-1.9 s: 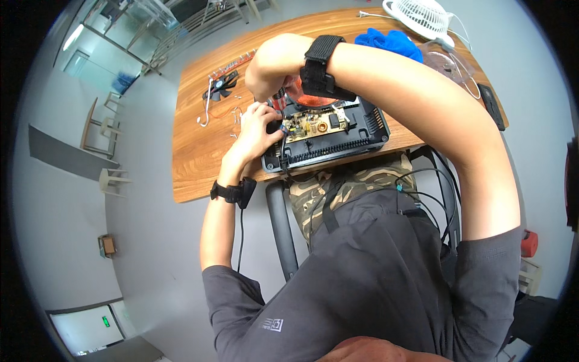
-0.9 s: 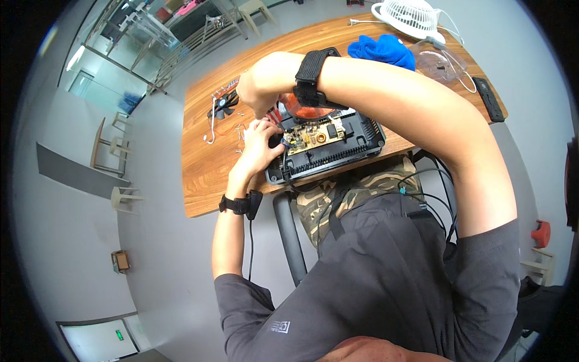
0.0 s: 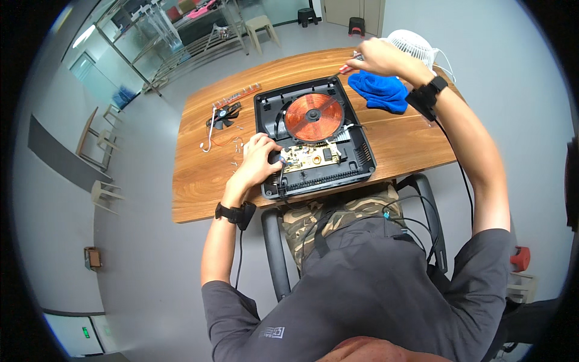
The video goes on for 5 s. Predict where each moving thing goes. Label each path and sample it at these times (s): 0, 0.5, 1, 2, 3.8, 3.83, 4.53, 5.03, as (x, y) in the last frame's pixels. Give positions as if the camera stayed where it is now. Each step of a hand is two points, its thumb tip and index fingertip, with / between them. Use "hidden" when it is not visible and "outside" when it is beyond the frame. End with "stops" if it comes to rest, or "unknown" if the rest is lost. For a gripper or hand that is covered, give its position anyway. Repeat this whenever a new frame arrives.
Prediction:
red-handled screwdriver: (347, 68) (350, 77) (365, 82) (365, 103) (366, 97) stops
round copper induction coil: (314, 116) (314, 116) (314, 116) (314, 116) (312, 138) (313, 139) (310, 141) (305, 143)
left hand: (281, 165)/(279, 150) (278, 166)/(276, 151) (279, 165)/(277, 151) (282, 163)/(280, 150) (285, 146)/(279, 151) (284, 148)/(278, 152) (285, 156)/(274, 157) (282, 159)/(268, 163)
right hand: (349, 61)/(364, 59) (354, 72)/(372, 77) (363, 82)/(376, 85) (361, 101)/(381, 98) (325, 117)/(322, 112) (324, 118)/(322, 113) (319, 118)/(319, 115) (312, 119)/(313, 117)

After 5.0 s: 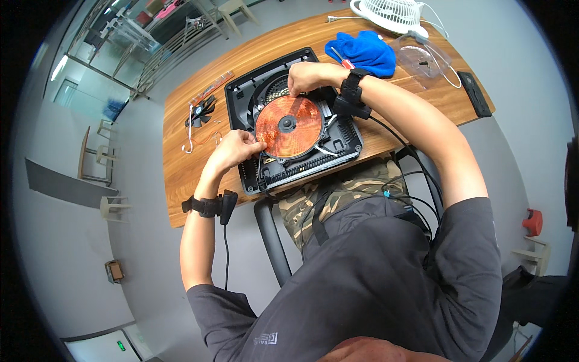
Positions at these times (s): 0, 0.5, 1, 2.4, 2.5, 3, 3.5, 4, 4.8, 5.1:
red-handled screwdriver: (346, 63) (346, 63) (346, 63) (346, 63) (351, 72) (345, 69) (341, 56) (275, 67) (264, 108) (264, 110)
small silver screw: hidden hidden hidden hidden hidden hidden hidden (231, 131) (253, 132) (254, 133)
left hand: (265, 146)/(252, 152) (265, 145)/(252, 154) (265, 147)/(253, 155) (215, 148)/(211, 145) (217, 146)/(213, 144) (216, 147)/(214, 144) (215, 145)/(213, 143) (230, 132)/(223, 133) (254, 138)/(246, 135) (255, 137)/(248, 135)
right hand: (294, 96)/(295, 93) (288, 100)/(292, 92) (293, 99)/(296, 95) (336, 64)/(346, 60) (344, 64)/(354, 59) (350, 79)/(359, 79) (345, 57)/(356, 55) (302, 60)/(302, 50) (293, 96)/(287, 86) (293, 97)/(286, 87)

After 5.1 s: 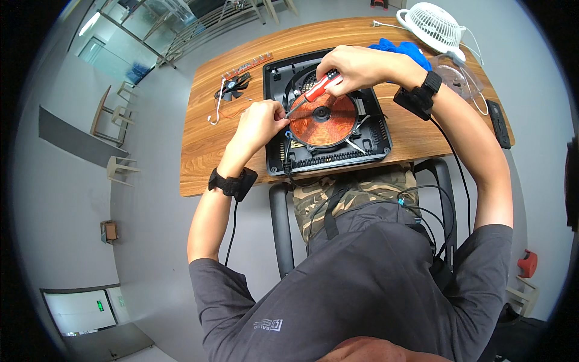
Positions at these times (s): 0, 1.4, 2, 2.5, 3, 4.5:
red-handled screwdriver: (316, 91) (317, 101) (312, 109) (307, 113) (300, 128) (298, 131)
small silver screw: (286, 117) (307, 144) (309, 148) hidden hidden hidden
left hand: (286, 121)/(280, 118) (309, 158)/(310, 118) stops
right hand: (334, 89)/(327, 78) (316, 95)/(318, 77) (312, 104)/(312, 86) (302, 114)/(304, 93) (289, 123)/(293, 100) (295, 115)/(299, 105)

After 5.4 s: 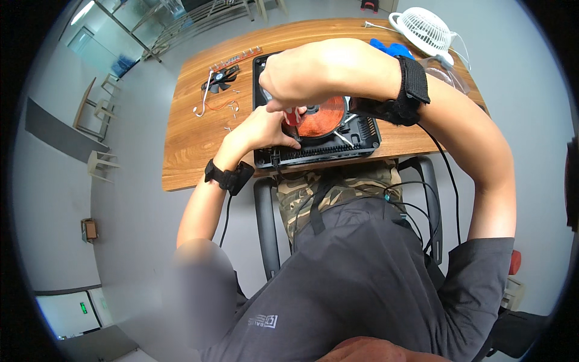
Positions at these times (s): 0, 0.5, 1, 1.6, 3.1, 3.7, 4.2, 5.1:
right hand: (289, 102)/(297, 97) (290, 107)/(294, 92) (288, 105)/(298, 93) (287, 111)/(314, 96) (283, 97)/(290, 88) (299, 112)/(309, 98) (309, 110)/(297, 96) (307, 115)/(306, 89)

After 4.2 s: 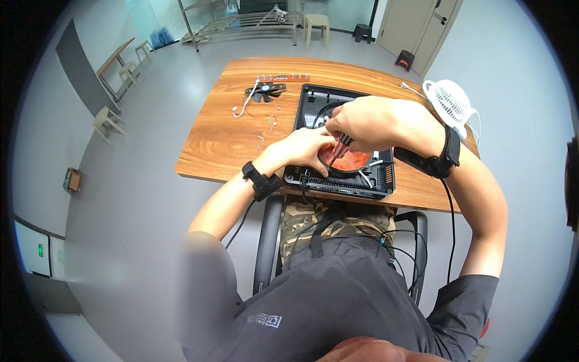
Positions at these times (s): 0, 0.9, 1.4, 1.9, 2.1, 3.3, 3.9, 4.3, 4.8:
right hand: (353, 146)/(345, 131) (351, 149)/(355, 128) (345, 147)/(343, 125) (330, 142)/(363, 131) (336, 143)/(348, 127) (337, 136)/(357, 133) (345, 141)/(351, 133) (342, 141)/(348, 130) (344, 142)/(353, 134)

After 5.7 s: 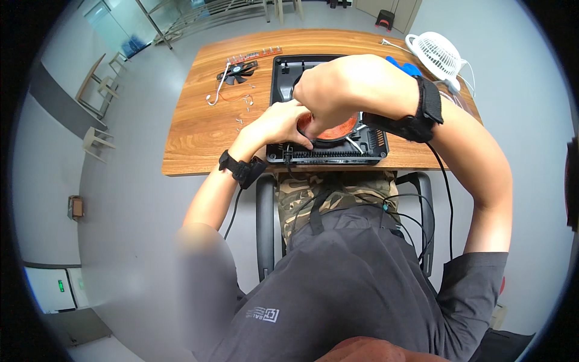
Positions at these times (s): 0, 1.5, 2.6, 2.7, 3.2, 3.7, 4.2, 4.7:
red-handled screwdriver: hidden (318, 126) (320, 95) (321, 93) (331, 71) (339, 75) (333, 77) (334, 79)
small silver screw: (239, 121) (239, 121) (241, 122) (241, 121) (279, 94) (314, 105) stops
left hand: (308, 149)/(314, 118) (308, 149)/(314, 119) (236, 122)/(234, 119) (236, 121)/(232, 118) (274, 98)/(272, 95) (307, 108)/(305, 105) stops
right hand: (322, 112)/(321, 105) (322, 110)/(323, 96) (321, 89)/(332, 71) (318, 88)/(336, 70) (337, 69)/(352, 53) (346, 71)/(359, 57) (336, 68)/(350, 55) (337, 74)/(350, 60)

